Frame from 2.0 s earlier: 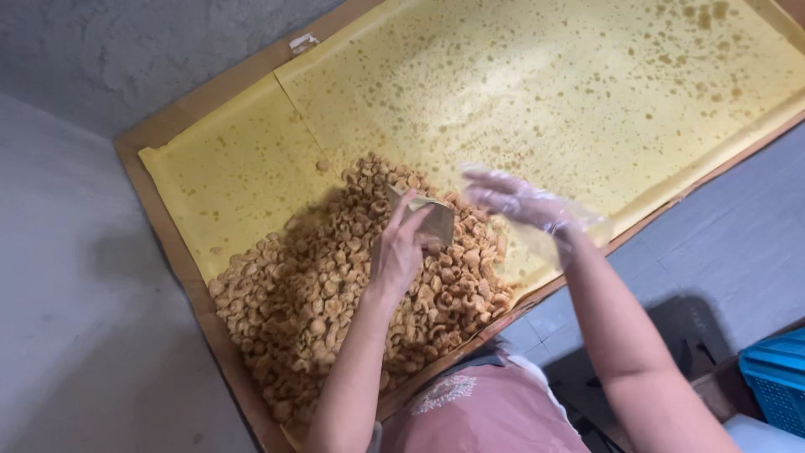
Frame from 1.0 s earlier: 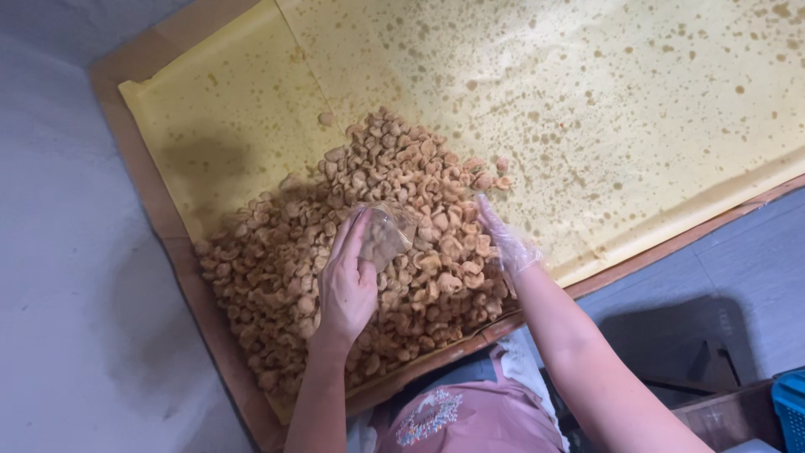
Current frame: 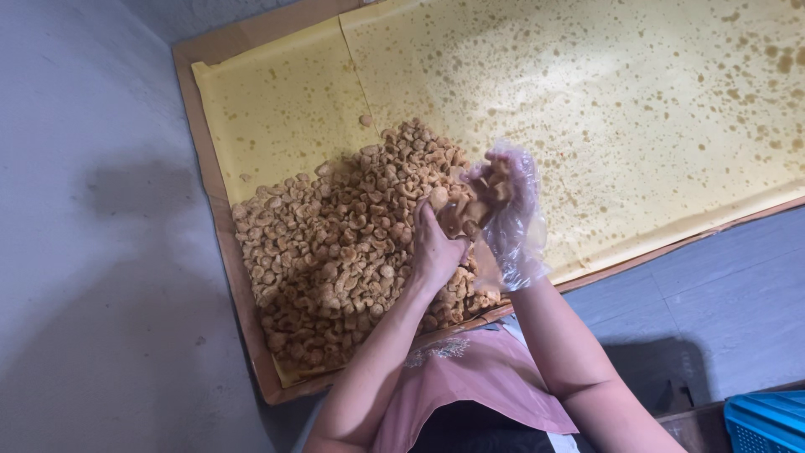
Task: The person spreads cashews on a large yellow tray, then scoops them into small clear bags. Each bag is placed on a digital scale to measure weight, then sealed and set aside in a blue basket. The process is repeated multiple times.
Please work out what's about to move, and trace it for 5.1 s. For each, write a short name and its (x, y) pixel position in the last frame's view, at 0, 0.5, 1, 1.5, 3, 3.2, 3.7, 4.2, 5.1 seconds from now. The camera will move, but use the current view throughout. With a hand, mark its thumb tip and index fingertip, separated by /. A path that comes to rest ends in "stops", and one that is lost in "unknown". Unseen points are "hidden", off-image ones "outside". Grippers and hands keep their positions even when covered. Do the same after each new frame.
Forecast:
clear zip pouch with silver back: (458, 221) (456, 217) (453, 197) (424, 215) (469, 215) (469, 204) (444, 206) (444, 209) (493, 209)
left hand: (465, 240)/(426, 197) (459, 234)/(436, 187) (440, 223)/(442, 176) (411, 236)/(411, 193) (458, 229)/(458, 195) (466, 203)/(473, 150) (429, 222)/(432, 186) (436, 232)/(432, 184) (483, 222)/(477, 185)
right hand: (516, 163)/(499, 159) (501, 157)/(509, 151) (553, 201)/(551, 208) (494, 222)/(486, 231) (580, 172)/(566, 161) (550, 203)/(548, 203) (519, 165)/(517, 177) (512, 181)/(485, 189) (550, 180)/(544, 180)

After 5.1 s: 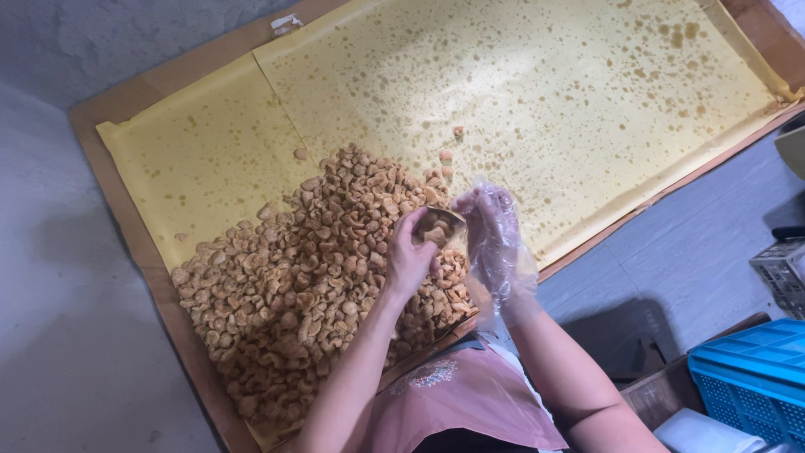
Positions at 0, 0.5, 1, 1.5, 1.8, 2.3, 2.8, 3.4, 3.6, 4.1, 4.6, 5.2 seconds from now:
clear zip pouch with silver back: (438, 229) (438, 222) (410, 231) (400, 246) (414, 240) (436, 237) (434, 232) (432, 231) (442, 223) (428, 234) (547, 333) outside
left hand: (431, 244)/(419, 208) (420, 245)/(421, 203) (396, 245)/(400, 202) (385, 269)/(390, 220) (399, 263)/(401, 217) (423, 252)/(427, 215) (414, 254)/(424, 216) (418, 253)/(419, 214) (425, 243)/(425, 201) (407, 248)/(422, 212) (528, 330)/(559, 312) outside
right hand: (483, 200)/(478, 199) (513, 199)/(513, 191) (495, 239)/(495, 239) (431, 239)/(431, 239) (469, 219)/(455, 226) (483, 202)/(459, 196) (511, 206)/(506, 206) (453, 254)/(446, 250) (483, 215)/(481, 211) (502, 231)/(520, 218) (611, 363)/(629, 363) outside

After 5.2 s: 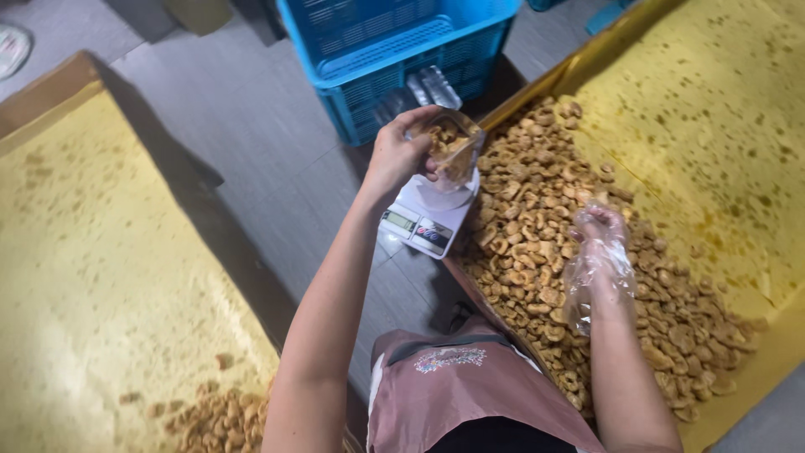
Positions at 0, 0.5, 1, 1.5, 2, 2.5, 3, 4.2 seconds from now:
clear zip pouch with silver back: (450, 151) (453, 132) (450, 136) (465, 126) (487, 112) (491, 109) (481, 147) (148, 410)
left hand: (426, 142)/(437, 111) (436, 120)/(452, 89) (454, 132)/(451, 89) (454, 84)/(446, 80) (485, 67)/(480, 56) (489, 75)/(480, 63) (462, 121)/(475, 106) (143, 436)/(118, 409)
right hand: (580, 216)/(592, 208) (555, 216)/(563, 208) (542, 215)/(550, 210) (502, 199)/(486, 196) (530, 178)/(496, 175) (526, 161)/(497, 148) (513, 197)/(500, 174) (281, 353)/(272, 354)

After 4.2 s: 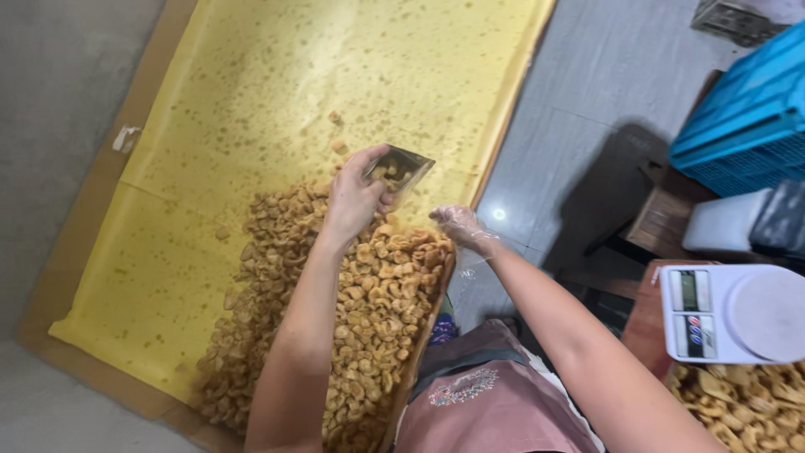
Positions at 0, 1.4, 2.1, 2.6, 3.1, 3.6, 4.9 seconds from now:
clear zip pouch with silver back: (398, 172) (384, 185) (411, 175) (418, 161) (410, 165) (408, 166) (565, 353)
left hand: (378, 184)/(385, 146) (370, 208)/(374, 166) (390, 190)/(397, 139) (390, 167)/(405, 135) (401, 141)/(394, 126) (417, 113)/(391, 126) (567, 295)/(555, 273)
right hand: (438, 223)/(430, 215) (433, 173)/(429, 161) (456, 203)/(454, 196) (462, 181)/(446, 178) (457, 183)/(440, 178) (450, 193)/(437, 187) (613, 312)/(572, 268)

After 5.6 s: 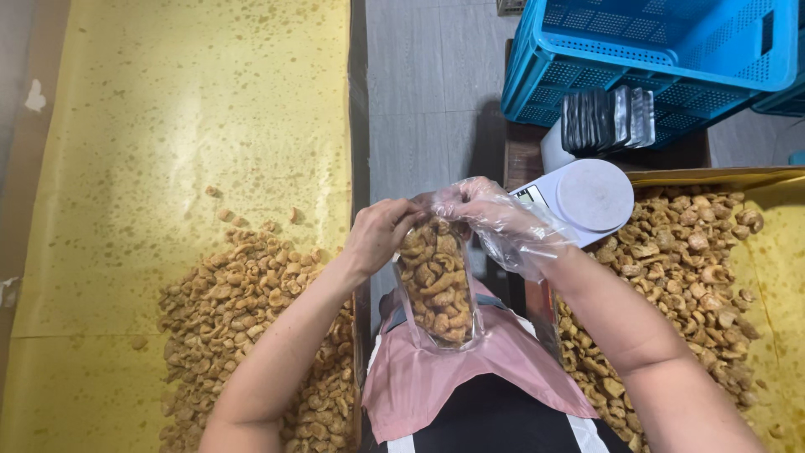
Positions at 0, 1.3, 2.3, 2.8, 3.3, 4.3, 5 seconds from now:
clear zip pouch with silver back: (435, 274) (449, 238) (576, 46) (567, 58) (553, 76) (565, 42) hidden
left hand: (420, 215)/(417, 209) (431, 187)/(435, 180) (557, 11)/(576, 13) (567, 55)/(572, 56) (536, 90)/(560, 90) (541, 134)/(540, 137) (541, 138)/(545, 138)
right hand: (431, 210)/(426, 216) (468, 176)/(462, 183) (675, 106)/(656, 105) (620, 122)/(619, 119) (628, 92)/(620, 97) (610, 105)/(601, 107) (606, 122)/(595, 128)

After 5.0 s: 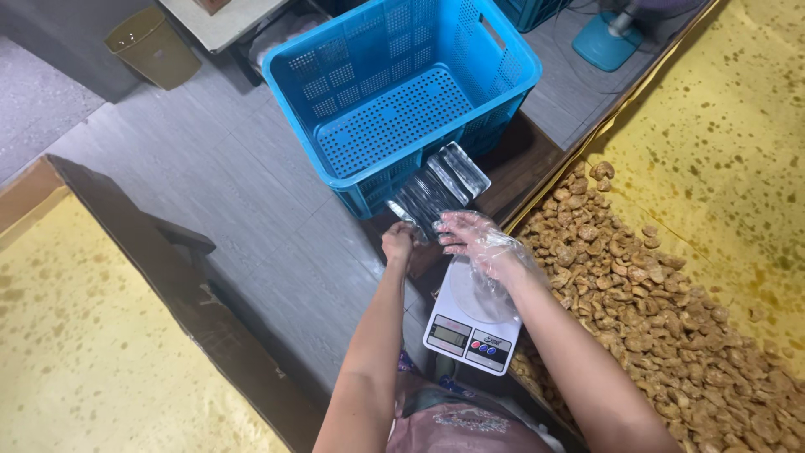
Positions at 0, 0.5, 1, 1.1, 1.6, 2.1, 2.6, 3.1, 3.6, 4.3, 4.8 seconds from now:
clear zip pouch with silver back: (407, 219) (328, 296) outside outside outside outside outside outside outside outside outside
left hand: (407, 228)/(411, 223) (349, 308)/(348, 311) outside outside outside outside outside outside outside outside outside
right hand: (449, 218)/(444, 218) (339, 313)/(344, 306) outside outside outside outside outside outside outside outside outside

